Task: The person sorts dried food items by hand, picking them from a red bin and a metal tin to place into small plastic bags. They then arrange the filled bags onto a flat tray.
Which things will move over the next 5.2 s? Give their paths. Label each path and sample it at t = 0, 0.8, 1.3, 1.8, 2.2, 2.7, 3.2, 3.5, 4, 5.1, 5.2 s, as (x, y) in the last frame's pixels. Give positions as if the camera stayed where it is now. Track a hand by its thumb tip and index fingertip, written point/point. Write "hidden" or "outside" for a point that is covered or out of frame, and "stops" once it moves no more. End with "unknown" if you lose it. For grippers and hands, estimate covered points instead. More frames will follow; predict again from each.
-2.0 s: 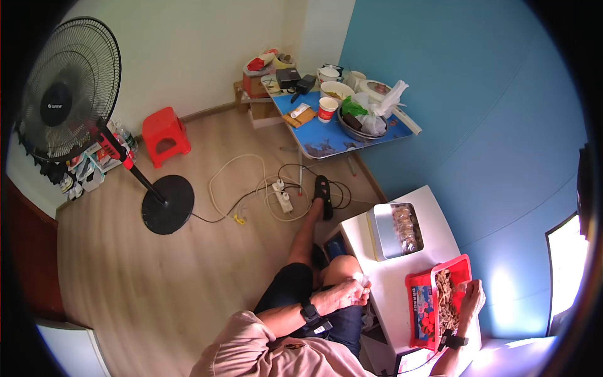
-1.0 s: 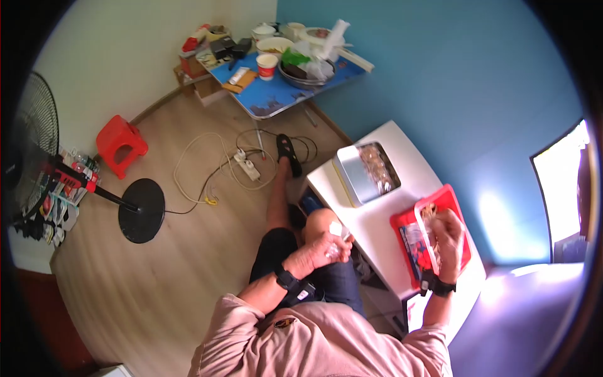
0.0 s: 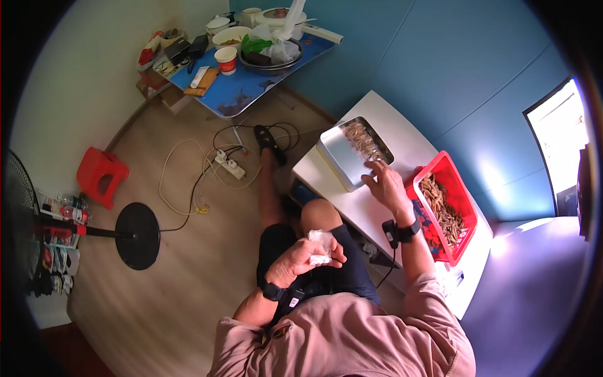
bunch of empty small plastic bags: (320, 247) (310, 229) (315, 228) (318, 207) (307, 234) (323, 240) (327, 240) (328, 242) (331, 237) (400, 205) (381, 213)
small clear plastic bag: hidden (358, 166) (363, 169) (351, 193) (333, 227) (342, 237) (348, 238) (348, 243) (350, 238) (443, 196) (447, 190)
left hand: (324, 253)/(332, 248) (314, 232)/(319, 234) (321, 231)/(324, 233) (336, 206)/(336, 208) (327, 232)/(327, 235) (343, 240)/(341, 242) (350, 242)/(346, 245) (349, 246)/(346, 251) (347, 239)/(346, 244) (410, 205)/(409, 208) (391, 212)/(390, 216)
right hand: (366, 179)/(368, 166) (371, 167)/(371, 159) (365, 171)/(367, 162) (360, 187)/(357, 178) (341, 220)/(338, 210) (347, 248)/(344, 240) (353, 247)/(351, 249) (351, 251)/(350, 252) (354, 244)/(352, 248) (453, 191)/(453, 192) (452, 185)/(452, 186)

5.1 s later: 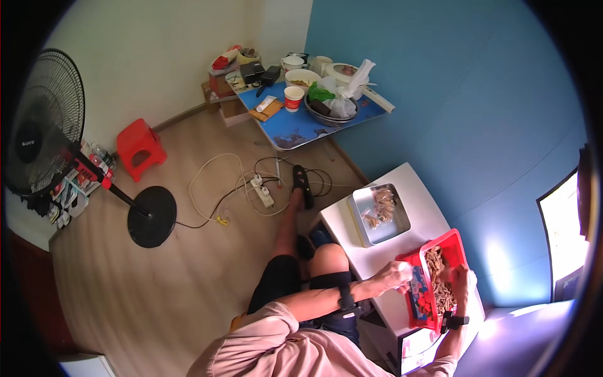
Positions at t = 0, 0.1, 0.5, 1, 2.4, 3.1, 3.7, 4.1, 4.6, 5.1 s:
bunch of empty small plastic bags: (403, 271) (384, 274) (359, 273) (354, 274) (327, 299) (328, 269) (321, 248) (322, 242) (316, 280) (324, 287)
small clear plastic bag: (447, 274) (452, 269) (453, 264) (434, 270) (333, 287) hidden hidden hidden hidden hidden
small clear plastic bag: (371, 220) (371, 220) (371, 220) (371, 220) (371, 220) (371, 220) (378, 218) (354, 253) (335, 284) (333, 287)
left hand: (412, 274)/(411, 277) (393, 276)/(390, 280) (371, 275)/(370, 281) (363, 281)/(367, 280) (330, 300)/(347, 302) (330, 279)/(331, 276) (330, 256)/(329, 257) (338, 244)/(337, 248) (327, 282)/(322, 285) (338, 293)/(332, 294)
right hand: (457, 272)/(457, 273) (458, 265)/(457, 266) (461, 264)/(462, 266) (439, 269)/(436, 271) (337, 286)/(336, 278) (378, 226)/(379, 220) (376, 223)/(380, 216) (351, 260)/(355, 247) (335, 295)/(340, 277) (335, 299)/(338, 295)

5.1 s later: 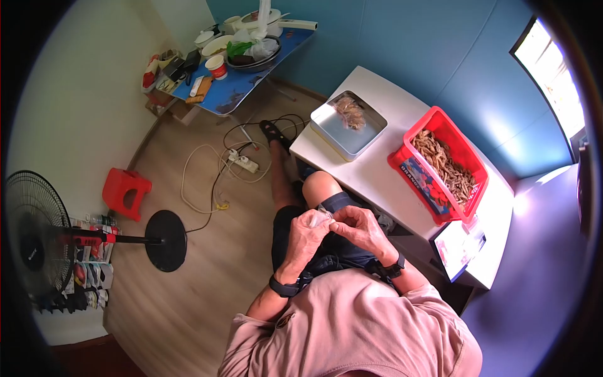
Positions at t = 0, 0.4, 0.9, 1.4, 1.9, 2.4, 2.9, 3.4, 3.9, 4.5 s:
bunch of empty small plastic bags: (316, 220) (322, 224) (325, 223) (324, 218) (340, 200) (419, 160) (397, 158) (362, 180) (353, 188) (336, 199)
small clear plastic bag: (327, 216) (335, 218) (337, 217) (343, 216) (366, 204) (445, 169) (439, 144) (439, 159) (452, 155) (363, 212)
left hand: (332, 219)/(328, 223) (342, 226)/(336, 230) (343, 228)/(334, 231) (334, 217)/(331, 219) (353, 203)/(354, 201) (433, 163)/(431, 165) (409, 160)/(408, 164) (374, 180)/(374, 183) (364, 188)/(365, 186) (341, 217)/(352, 202)
right hand: (331, 227)/(335, 222) (340, 221)/(341, 227) (342, 222)/(342, 227) (348, 220)/(348, 220) (379, 201)/(372, 202) (457, 169)/(454, 174) (445, 137)/(446, 139) (451, 145)/(452, 148) (454, 150)/(456, 152) (374, 190)/(375, 191)

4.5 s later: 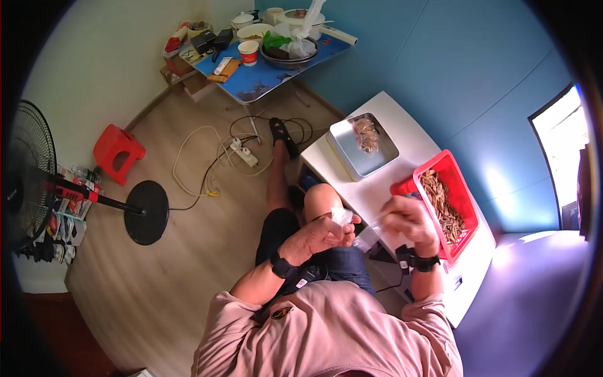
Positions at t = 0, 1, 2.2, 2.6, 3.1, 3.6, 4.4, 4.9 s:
bunch of empty small plastic bags: (341, 218) (328, 250) (329, 250) (320, 226) (303, 196) (303, 198) (326, 203) (368, 207)
small clear plastic bag: (368, 237) (337, 226) (333, 241) hidden hidden hidden hidden hidden
small clear plastic bag: hidden hidden hidden hidden (372, 144) (367, 156) (350, 207) (387, 211)
left hand: (343, 236)/(356, 224) (331, 256)/(344, 248) (333, 255)/(346, 254) (321, 236)/(330, 234) (307, 205)/(309, 202) (310, 206)/(313, 203) (339, 204)/(340, 207) (379, 212)/(381, 212)
right hand: (384, 219)/(384, 220) (338, 230)/(340, 215) (336, 235)/(336, 232) (360, 161)/(360, 157) (373, 149)/(379, 144) (372, 157)/(372, 153) (358, 205)/(355, 198) (397, 209)/(392, 211)

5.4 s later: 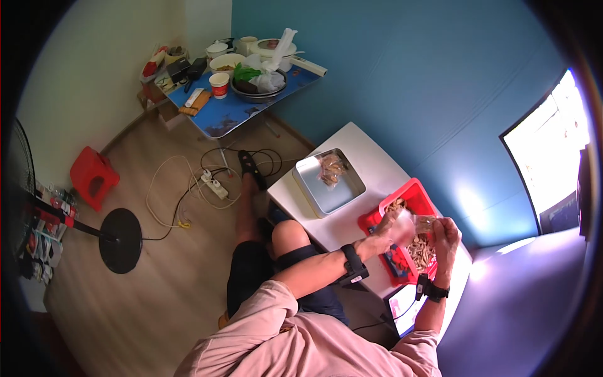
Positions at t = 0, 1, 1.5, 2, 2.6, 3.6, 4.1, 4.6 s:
bunch of empty small plastic bags: (403, 221) (323, 240) (299, 272) (296, 278) (294, 258) (266, 217) (287, 240) (288, 239)
small clear plastic bag: (424, 224) (423, 218) (305, 263) (302, 263) hidden hidden hidden hidden
small clear plastic bag: hidden hidden hidden hidden hidden (326, 184) (420, 211) (421, 222)
left hand: (410, 227)/(412, 225) (337, 235)/(337, 240) (300, 240)/(317, 259) (307, 275)/(310, 281) (297, 273)/(303, 269) (279, 219)/(281, 220) (300, 242)/(302, 242) (301, 244)/(304, 244)
right hand: (437, 221)/(435, 225) (434, 215)/(433, 218) (311, 254)/(310, 250) (307, 259)/(308, 253) (305, 235)/(307, 235) (331, 187)/(333, 188) (428, 220)/(427, 216) (429, 227)/(430, 227)

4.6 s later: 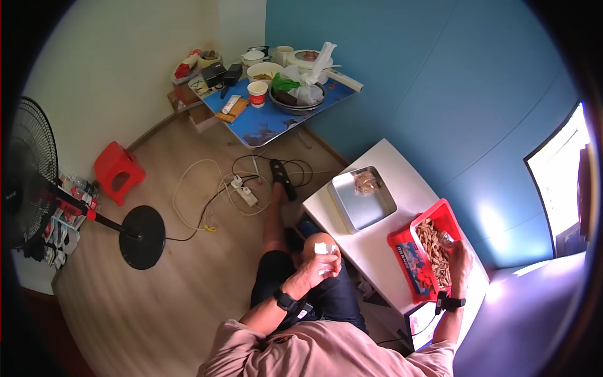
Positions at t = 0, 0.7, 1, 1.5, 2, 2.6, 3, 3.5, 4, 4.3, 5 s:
bunch of empty small plastic bags: (323, 253) (321, 252) (327, 255) (313, 280) (321, 283) (324, 263) (314, 249) (313, 247) (319, 223) (341, 236) (399, 257)
small clear plastic bag: (447, 241) (446, 250) (428, 242) (320, 271) (327, 268) (322, 259) hidden hidden hidden hidden hidden
small clear plastic bag: hidden hidden hidden hidden hidden hidden (366, 184) (365, 189) (363, 206) (364, 239) (463, 248)
left hand: (336, 258)/(338, 258) (332, 258)/(336, 258) (337, 255)/(340, 260) (318, 258)/(330, 273) (331, 285)/(341, 284) (327, 277)/(330, 275) (319, 258)/(318, 259) (319, 251)/(318, 256) (337, 226)/(338, 227) (354, 238)/(353, 242) (408, 261)/(403, 265)
right hand: (454, 247)/(454, 247) (451, 246)/(452, 247) (433, 239)/(431, 237) (329, 264)/(326, 260) (334, 264)/(330, 258) (325, 257)/(327, 254) (370, 188)/(374, 182) (371, 194)/(374, 191) (368, 212)/(372, 210) (370, 246)/(370, 245) (475, 246)/(467, 251)

